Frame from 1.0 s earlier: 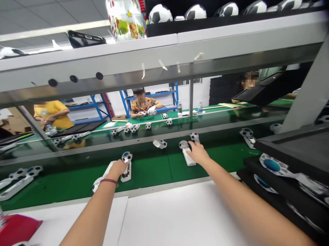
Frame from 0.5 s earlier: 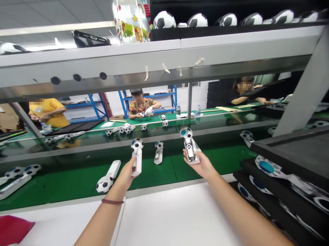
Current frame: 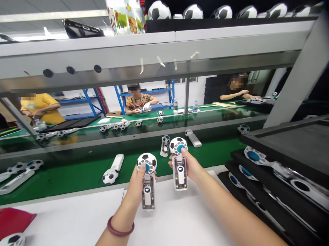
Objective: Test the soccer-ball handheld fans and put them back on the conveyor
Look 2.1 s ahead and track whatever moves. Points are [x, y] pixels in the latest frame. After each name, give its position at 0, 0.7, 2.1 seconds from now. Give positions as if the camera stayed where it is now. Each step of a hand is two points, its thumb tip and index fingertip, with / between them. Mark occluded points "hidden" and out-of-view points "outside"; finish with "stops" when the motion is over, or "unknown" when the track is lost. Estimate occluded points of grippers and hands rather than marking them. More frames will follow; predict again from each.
soccer-ball handheld fan: [179, 163] [167, 178] [167, 179]
left hand: [145, 162]/[150, 165] [155, 190]/[149, 176] [157, 194]/[150, 178]
right hand: [178, 147]/[172, 155] [165, 190]/[165, 174] [166, 193]/[165, 173]

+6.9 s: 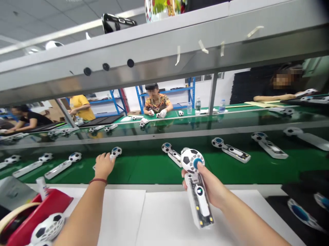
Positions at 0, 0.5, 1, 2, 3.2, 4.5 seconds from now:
soccer-ball handheld fan: [197, 186] [221, 175] [238, 167] [197, 188] [195, 190] [193, 190]
soccer-ball handheld fan: [109, 157] hidden hidden [175, 190] stops
right hand: [195, 160]/[185, 171] [218, 156]/[206, 156] [235, 151]/[222, 142] [194, 192]/[192, 185] [193, 205]/[188, 182] [195, 210]/[189, 183]

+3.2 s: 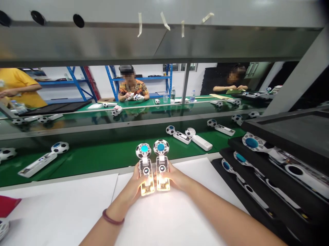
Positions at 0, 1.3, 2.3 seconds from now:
left hand: [151, 173]/[146, 161] [153, 178]/[145, 161] [153, 183]/[144, 162]

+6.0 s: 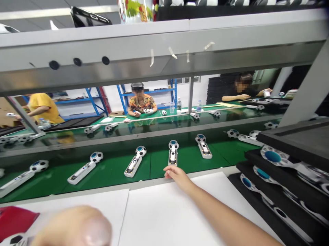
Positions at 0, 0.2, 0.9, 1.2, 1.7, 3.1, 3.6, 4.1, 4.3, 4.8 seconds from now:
soccer-ball handheld fan: [135, 161] [135, 161] [135, 161] [135, 161] [148, 161] [186, 147] [186, 159] [185, 171] [181, 177] [178, 181]
soccer-ball handheld fan: [86, 168] [86, 168] [86, 168] [86, 168] [86, 168] [146, 137] [121, 174] [146, 172] [144, 181] [150, 186]
right hand: [166, 170]/[165, 170] [166, 171]/[164, 171] [164, 172]/[164, 173] [165, 172]/[164, 170] [165, 173]/[165, 165] [186, 140]/[178, 138] unknown

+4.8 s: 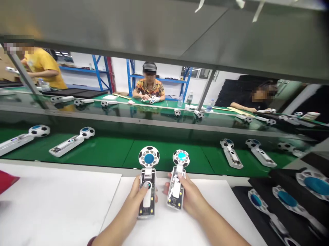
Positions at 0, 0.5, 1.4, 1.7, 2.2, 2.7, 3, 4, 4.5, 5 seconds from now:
soccer-ball handheld fan: [178, 179] [175, 182] [174, 183] [173, 183] [172, 182] [172, 183] [172, 183] hidden hidden [288, 138]
soccer-ball handheld fan: [148, 182] [152, 183] [153, 182] [153, 182] [151, 181] [153, 181] [153, 182] hidden [153, 147] [165, 143]
left hand: [150, 182]/[149, 178] [159, 188]/[154, 180] [159, 187]/[154, 179] [158, 187]/[155, 180] [159, 189]/[152, 179] [160, 192]/[154, 178] [160, 192]/[154, 178] [155, 210]/[141, 155] unknown
right hand: [177, 174]/[174, 173] [173, 191]/[171, 176] [172, 193]/[171, 173] [171, 192]/[170, 174] [170, 194]/[169, 174] [169, 197]/[169, 175] [169, 197]/[169, 174] unknown

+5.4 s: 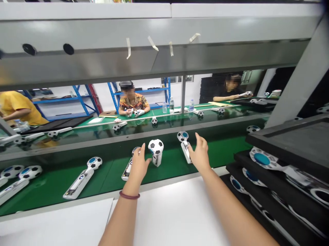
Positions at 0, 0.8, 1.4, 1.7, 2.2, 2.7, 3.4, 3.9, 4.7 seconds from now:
soccer-ball handheld fan: [130, 165] [108, 149] [169, 152] [164, 158] [151, 173] [161, 187] [162, 184] stops
soccer-ball handheld fan: [82, 178] [82, 178] [104, 168] [109, 173] [126, 159] [140, 186] [141, 189] stops
left hand: [147, 158]/[143, 145] [116, 153]/[112, 156] [116, 158]/[114, 154] [115, 173]/[112, 173] [114, 142]/[131, 144] [141, 172]/[138, 162] [149, 192]/[145, 183] stops
right hand: [189, 145]/[195, 134] [159, 163]/[159, 150] [177, 135]/[167, 144] [170, 142]/[162, 154] [154, 164]/[154, 144] [161, 181]/[163, 157] [163, 191]/[164, 178] [162, 191]/[162, 178] [162, 194]/[163, 180]

